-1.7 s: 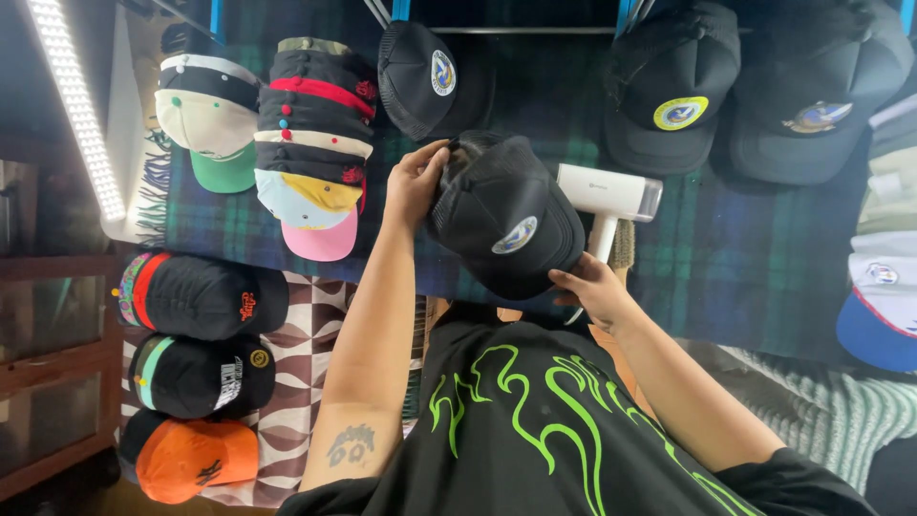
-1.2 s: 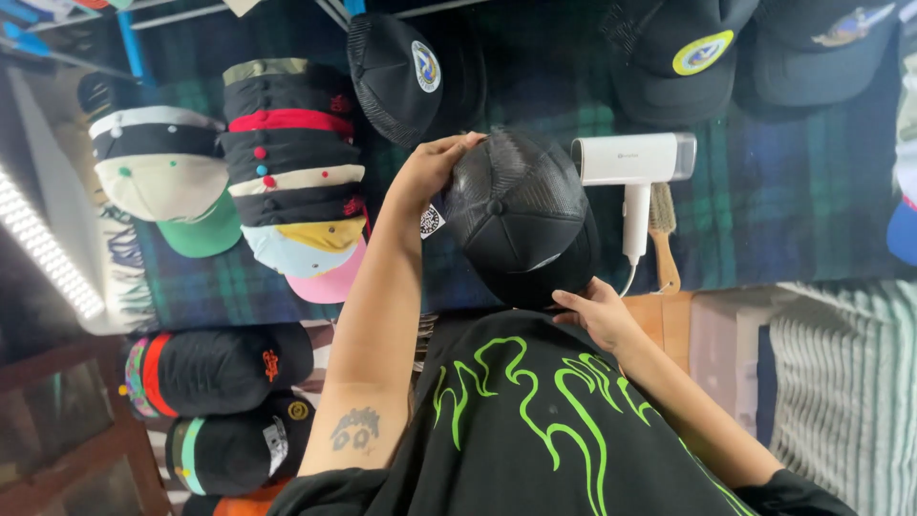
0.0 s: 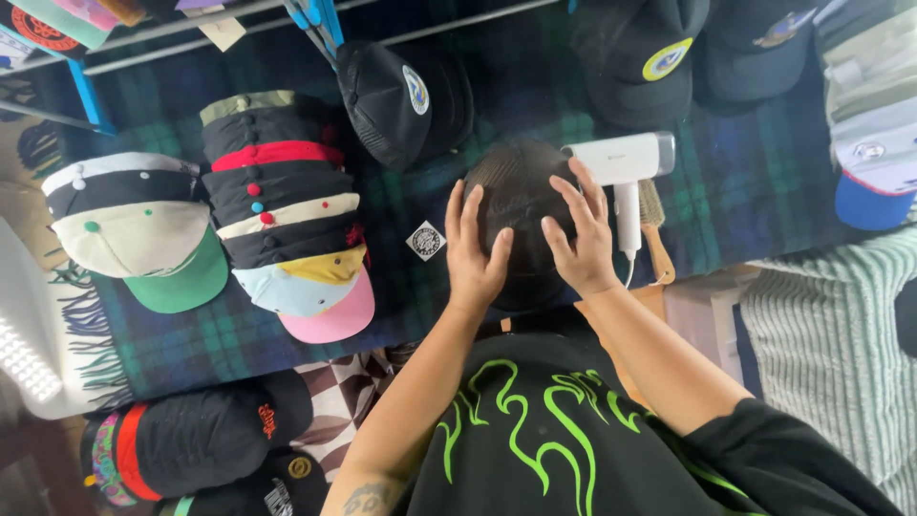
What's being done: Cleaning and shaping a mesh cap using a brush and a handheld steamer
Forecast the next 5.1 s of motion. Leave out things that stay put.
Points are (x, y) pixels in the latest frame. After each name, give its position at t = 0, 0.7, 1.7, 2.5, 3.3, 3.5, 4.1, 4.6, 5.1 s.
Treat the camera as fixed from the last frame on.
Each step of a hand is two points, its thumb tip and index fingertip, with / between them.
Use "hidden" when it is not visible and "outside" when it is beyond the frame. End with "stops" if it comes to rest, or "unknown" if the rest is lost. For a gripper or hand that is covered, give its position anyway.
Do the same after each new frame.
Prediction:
wooden bristle brush: (653, 229) (653, 229) (728, 225) (539, 173) (460, 183) (449, 301) (403, 230) (473, 134) (563, 157)
left hand: (507, 231)/(477, 189) (466, 183)/(473, 167) (502, 273)/(462, 255) (503, 276)/(469, 252) (504, 285)/(481, 271) (499, 293)/(485, 286) (492, 301)/(476, 288) (490, 305)/(472, 290) (487, 306)/(481, 301)
right hand: (547, 218)/(553, 179) (568, 148)/(561, 154) (720, 242)/(713, 221) (595, 176)/(555, 183) (507, 169)/(521, 172) (463, 271)/(486, 276) (429, 199)/(417, 214) (505, 119)/(487, 100) (597, 171)/(582, 146)

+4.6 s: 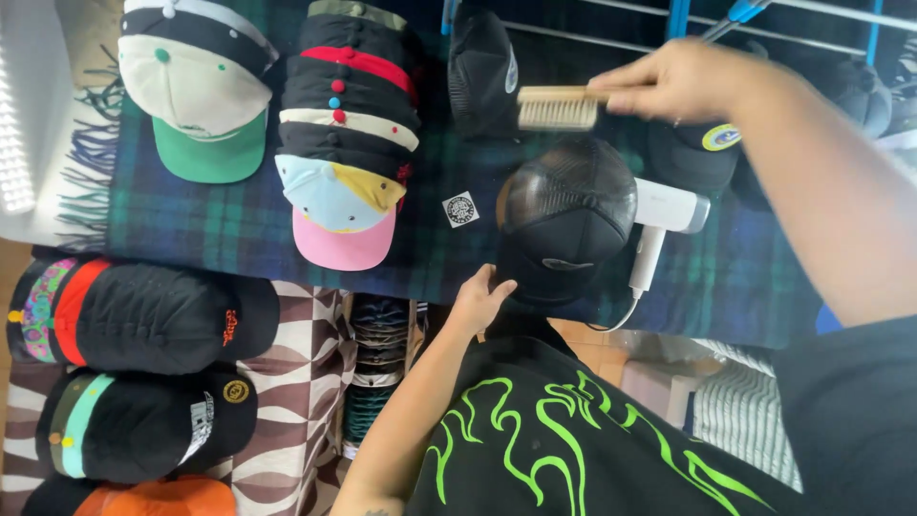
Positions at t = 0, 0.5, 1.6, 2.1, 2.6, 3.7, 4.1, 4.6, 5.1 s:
black mesh cap with round patch: (569, 219) (571, 224) (600, 227) (607, 222) (616, 222) (626, 220) (622, 213) (627, 213) (610, 222)
wooden bristle brush: (580, 103) (639, 162) (632, 154) (660, 209) (661, 173) (645, 142) (620, 142) (638, 279) (658, 174)
left hand: (511, 282)/(494, 266) (504, 285)/(496, 281) (614, 176)/(607, 139) (615, 170)/(600, 133) (598, 172)/(593, 141) (586, 171)/(542, 136) (588, 169)/(553, 132) (618, 166)/(593, 132) (625, 170)/(609, 145)
right hand: (611, 103)/(595, 86) (659, 189)/(655, 161) (645, 193)/(632, 162) (658, 246)/(659, 216) (667, 202)/(654, 183) (652, 153)/(643, 152) (623, 155)/(610, 149) (652, 318)/(648, 283) (653, 222)/(658, 182)

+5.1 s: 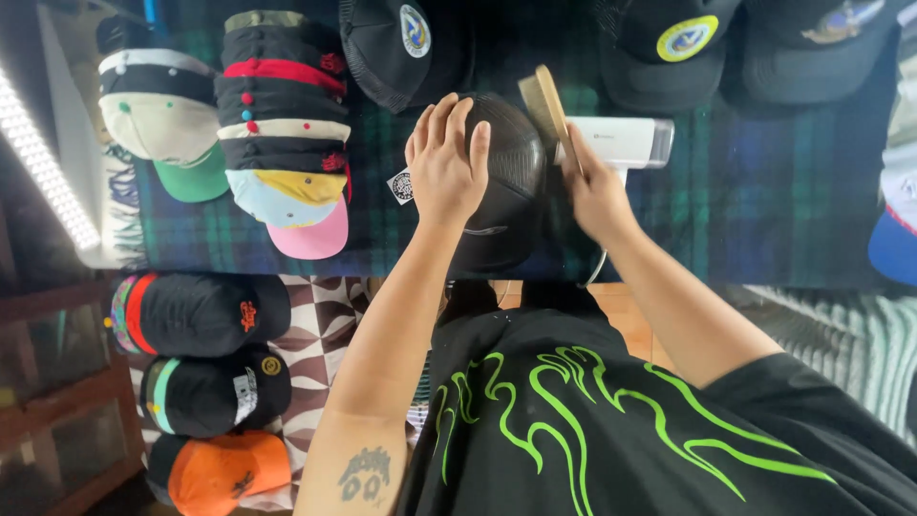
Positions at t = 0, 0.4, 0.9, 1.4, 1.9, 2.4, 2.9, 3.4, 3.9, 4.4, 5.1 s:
black mesh cap with round patch: (494, 183) (491, 188) (486, 192) (488, 195) (493, 198) (493, 196) (489, 191) (490, 188) (493, 193) (476, 197) (486, 194)
wooden bristle brush: (553, 118) (593, 236) (524, 320) (488, 326) (426, 325) (460, 255) (560, 265) (441, 242) (561, 289) (521, 161) (445, 241)
left hand: (482, 128)/(469, 103) (515, 151)/(517, 108) (516, 153)/(523, 113) (513, 151)/(517, 114) (512, 149)/(517, 113) (510, 150)/(514, 114) (510, 149)/(512, 112) (504, 145)/(509, 110) (505, 145)/(507, 108) (467, 100)/(505, 94) (464, 99)/(505, 94)
right hand: (572, 169)/(568, 124) (593, 283)/(604, 257) (522, 353)/(531, 326) (492, 356)/(496, 332) (441, 351)/(434, 329) (498, 282)/(452, 255) (584, 310)/(565, 295) (454, 257)/(436, 240) (573, 331)/(565, 305) (524, 213)/(528, 184) (466, 274)/(469, 253)

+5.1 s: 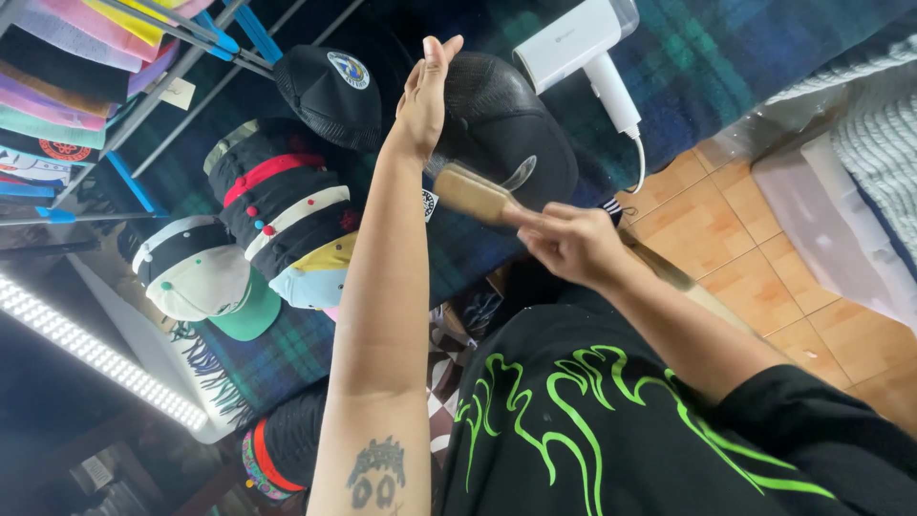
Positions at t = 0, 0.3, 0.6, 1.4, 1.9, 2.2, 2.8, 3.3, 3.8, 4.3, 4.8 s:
black mesh cap with round patch: (500, 136) (499, 136) (502, 137) (504, 139) (499, 140) (502, 140) (502, 142) (503, 146) (498, 147) (488, 148) (484, 147)
wooden bristle brush: (490, 202) (576, 120) (530, 226) (496, 212) (557, 165) (556, 79) (562, 126) (609, 266) (533, 126) (481, 114) (498, 74)
left hand: (429, 44)/(460, 37) (443, 48)/(470, 40) (447, 47)/(471, 42) (471, 70)/(476, 50) (493, 79)/(477, 48) (492, 79)/(475, 48) (493, 81)/(475, 50) (493, 83)/(478, 53) (473, 78)/(471, 54) (380, 44)/(434, 19) (380, 55)/(416, 27)
right hand: (529, 220)/(519, 197) (581, 172)/(588, 141) (555, 278)/(548, 244) (540, 225)/(511, 219) (555, 225)/(560, 181) (561, 126)/(562, 88) (555, 163)/(572, 119) (640, 303)/(624, 262) (557, 176)/(564, 118) (544, 136)/(516, 108) (549, 94)/(529, 62)

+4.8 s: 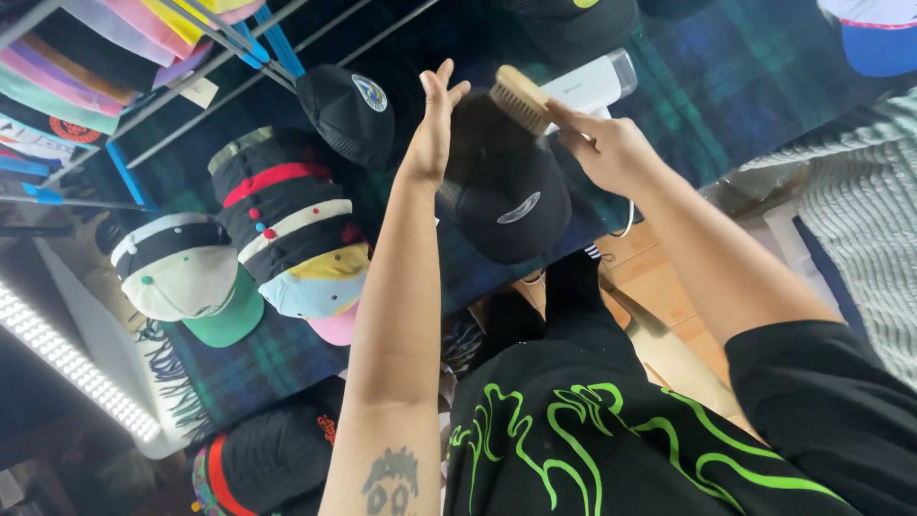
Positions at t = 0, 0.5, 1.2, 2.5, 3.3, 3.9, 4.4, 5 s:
wooden bristle brush: (534, 107) (582, 269) (405, 156) (683, 126) stops
white handheld steamer: (590, 89) (590, 89) (590, 89) (590, 89) (649, 53) (488, 59) (425, 92) (397, 113)
left hand: (423, 78)/(450, 60) (389, 194)/(408, 177) (492, 247)/(483, 243) (491, 259)/(486, 264) (494, 255)/(488, 255) (507, 226)/(484, 231) (498, 231)/(482, 235) (501, 240)/(483, 245)
right hand: (565, 135)/(549, 104) (596, 300)/(591, 270) (426, 165)/(436, 163) (710, 118)/(714, 97) (672, 119)/(665, 100) (568, 105)/(526, 44) (506, 128)/(457, 66) (466, 155)/(434, 86)

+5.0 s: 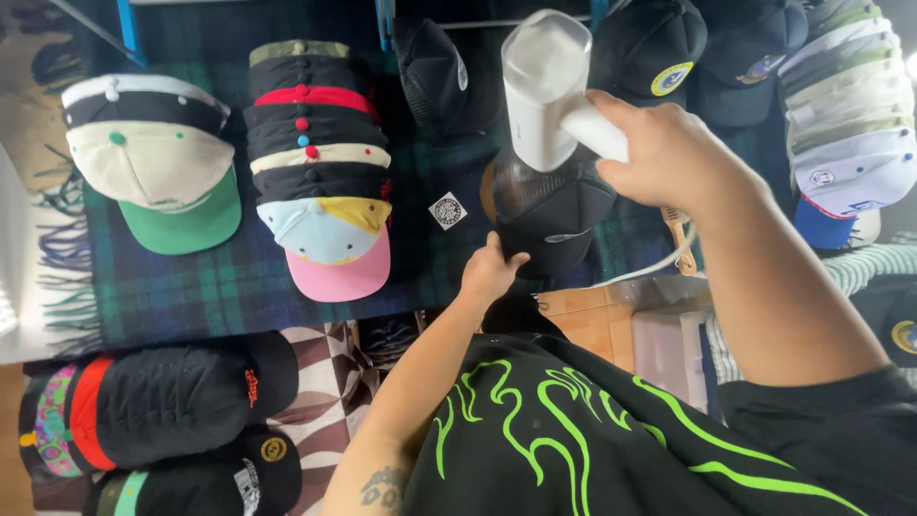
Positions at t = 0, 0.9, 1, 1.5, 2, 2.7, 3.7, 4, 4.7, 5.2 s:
black mesh cap with round patch: (547, 208) (558, 188) (558, 184) (545, 214) (544, 195) (552, 194) (559, 186) (552, 197) (593, 177) (599, 168)
white handheld steamer: (550, 97) (412, 172) (418, 197) (565, 138) (670, 188) (616, 95) (486, 84) (605, 66) (640, 68) (666, 152)
left hand: (526, 252)/(501, 250) (525, 252)/(503, 247) (525, 253)/(501, 250) (525, 255)/(502, 249) (526, 252)/(504, 252) (526, 251)/(512, 254) (527, 249)/(511, 249) (525, 251)/(510, 253) (593, 148)/(564, 119) (597, 147)/(570, 115)
right hand: (607, 163)/(591, 91) (457, 207)/(460, 183) (473, 217)/(471, 203) (630, 203)/(610, 140) (667, 262)/(691, 212) (675, 156)/(655, 92) (552, 59)/(508, 57) (681, 112)/(642, 54) (681, 118)/(670, 78) (695, 197)/(682, 169)

